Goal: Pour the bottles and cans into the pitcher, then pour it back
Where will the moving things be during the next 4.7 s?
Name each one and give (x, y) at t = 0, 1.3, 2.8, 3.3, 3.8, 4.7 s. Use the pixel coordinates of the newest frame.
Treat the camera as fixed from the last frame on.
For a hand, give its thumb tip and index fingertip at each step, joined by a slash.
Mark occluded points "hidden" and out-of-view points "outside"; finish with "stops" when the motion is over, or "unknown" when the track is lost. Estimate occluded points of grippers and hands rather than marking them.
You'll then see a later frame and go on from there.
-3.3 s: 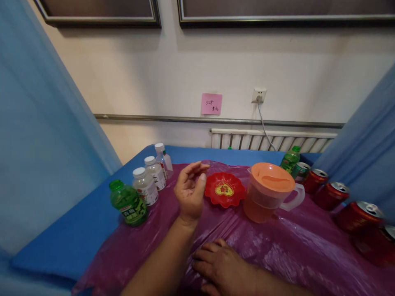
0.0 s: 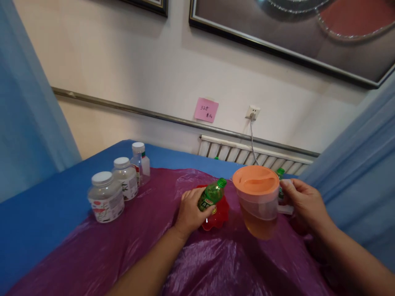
right hand: (280, 181)/(282, 192) (263, 170)/(278, 182) stops

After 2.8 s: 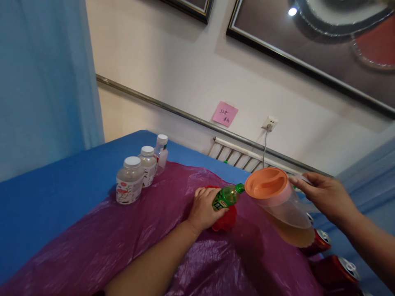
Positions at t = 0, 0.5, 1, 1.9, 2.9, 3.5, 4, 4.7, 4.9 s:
green plastic tea bottle: (226, 197) (226, 198) (227, 198) (226, 198) (226, 198) (226, 198) (221, 196) (225, 197) (234, 208)
clear pitcher with orange lid: (280, 206) (280, 206) (280, 207) (280, 208) (279, 209) (273, 211) (266, 222) (262, 225) (273, 225)
left hand: (226, 211)/(224, 193) (225, 210)/(224, 193) (225, 210)/(224, 194) (225, 211)/(223, 194) (225, 211)/(223, 194) (226, 212)/(225, 194) (221, 199)/(216, 183) (221, 200)/(216, 185) (226, 213)/(224, 192)
right hand: (288, 177)/(300, 192) (288, 177)/(301, 192) (287, 177)/(301, 192) (287, 177)/(300, 192) (286, 178)/(299, 192) (289, 183)/(302, 200) (304, 212)/(303, 227) (305, 227)/(298, 233) (305, 251)/(319, 234)

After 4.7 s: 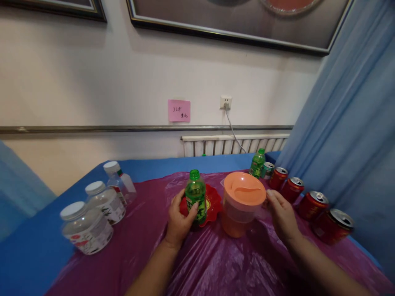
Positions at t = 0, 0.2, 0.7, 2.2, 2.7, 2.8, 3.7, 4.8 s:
green plastic tea bottle: (196, 199) (201, 208) (225, 233) (271, 174) stops
clear bottle with red and white label: (88, 229) (88, 229) (88, 229) (88, 229) (88, 229) (88, 229) (88, 229) (172, 218)
white bottle cap: (73, 210) (73, 210) (73, 210) (73, 210) (73, 210) (73, 210) (73, 210) (191, 211)
left hand: (195, 203)/(187, 190) (198, 216)/(191, 196) (219, 258)/(211, 215) (197, 202)/(195, 193) (195, 201)/(192, 191) (192, 201)/(190, 191) (98, 231)/(19, 245) (174, 230)/(166, 212)
right hand: (269, 192)/(268, 199) (267, 217)/(273, 197) (228, 252)/(231, 215) (275, 170)/(281, 169) outside outside outside (188, 225)/(194, 206)

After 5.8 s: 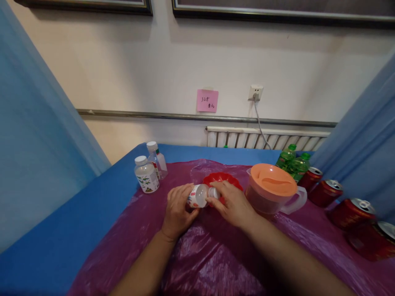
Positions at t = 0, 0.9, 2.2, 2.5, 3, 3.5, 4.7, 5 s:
clear pitcher with orange lid: (268, 193) (268, 193) (268, 193) (268, 193) (266, 193) (263, 187) (265, 175) (263, 174)
clear bottle with red and white label: (197, 197) (166, 184) hidden (210, 168) (219, 179) (220, 179) (225, 182) (224, 182)
white bottle cap: (215, 193) hidden (185, 199) stops
left hand: (198, 204)/(195, 187) (175, 188)/(155, 179) unknown
right hand: (209, 199)/(208, 186) (184, 203)/(186, 199) (241, 261)/(237, 261) (271, 243)/(266, 234) (296, 186)/(290, 196) (287, 170)/(287, 178) (264, 151)/(280, 158) (261, 151)/(283, 158)

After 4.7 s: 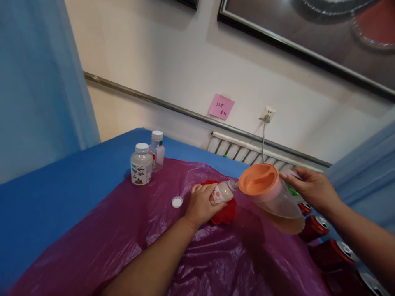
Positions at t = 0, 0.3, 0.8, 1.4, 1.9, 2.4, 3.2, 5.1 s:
clear pitcher with orange lid: (271, 198) (270, 197) (271, 197) (270, 198) (270, 198) (269, 200) (266, 209) (277, 209)
clear bottle with red and white label: (222, 193) (222, 193) (222, 192) (222, 193) (222, 193) (222, 194) (216, 187) (196, 163)
left hand: (224, 206)/(220, 187) (224, 206)/(220, 187) (223, 206)/(219, 188) (223, 206)/(219, 188) (224, 206)/(220, 188) (224, 206)/(219, 188) (219, 192)/(213, 178) (202, 172)/(190, 161)
right hand: (279, 174)/(291, 185) (278, 174)/(295, 186) (277, 173)/(293, 185) (277, 173)/(290, 185) (277, 174)/(293, 185) (278, 176)/(289, 187) (297, 203)/(297, 219) (174, 201)/(173, 200)

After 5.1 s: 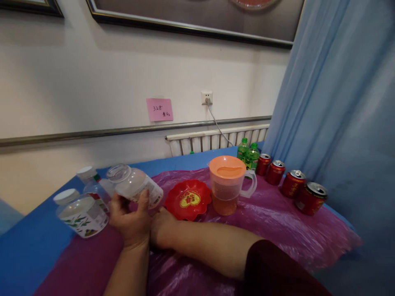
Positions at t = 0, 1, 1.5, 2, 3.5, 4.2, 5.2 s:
clear bottle with red and white label: (136, 186) (178, 195) (174, 199) (174, 201) (176, 204) (176, 205) (200, 204)
white bottle cap: hidden (193, 178) (184, 182) (185, 184) (182, 186) (181, 187) (204, 177)
left hand: (146, 191)/(130, 187) (181, 204)/(170, 188) (178, 208)/(167, 192) (178, 211)/(168, 194) (184, 213)/(170, 195) (183, 215)/(173, 196) (166, 208)/(165, 188)
right hand: (141, 234)/(140, 234) (189, 183)/(192, 171) (182, 184)/(181, 178) (182, 189)/(183, 181) (184, 194)/(186, 171) (187, 192)/(186, 178) (188, 214)/(198, 177)

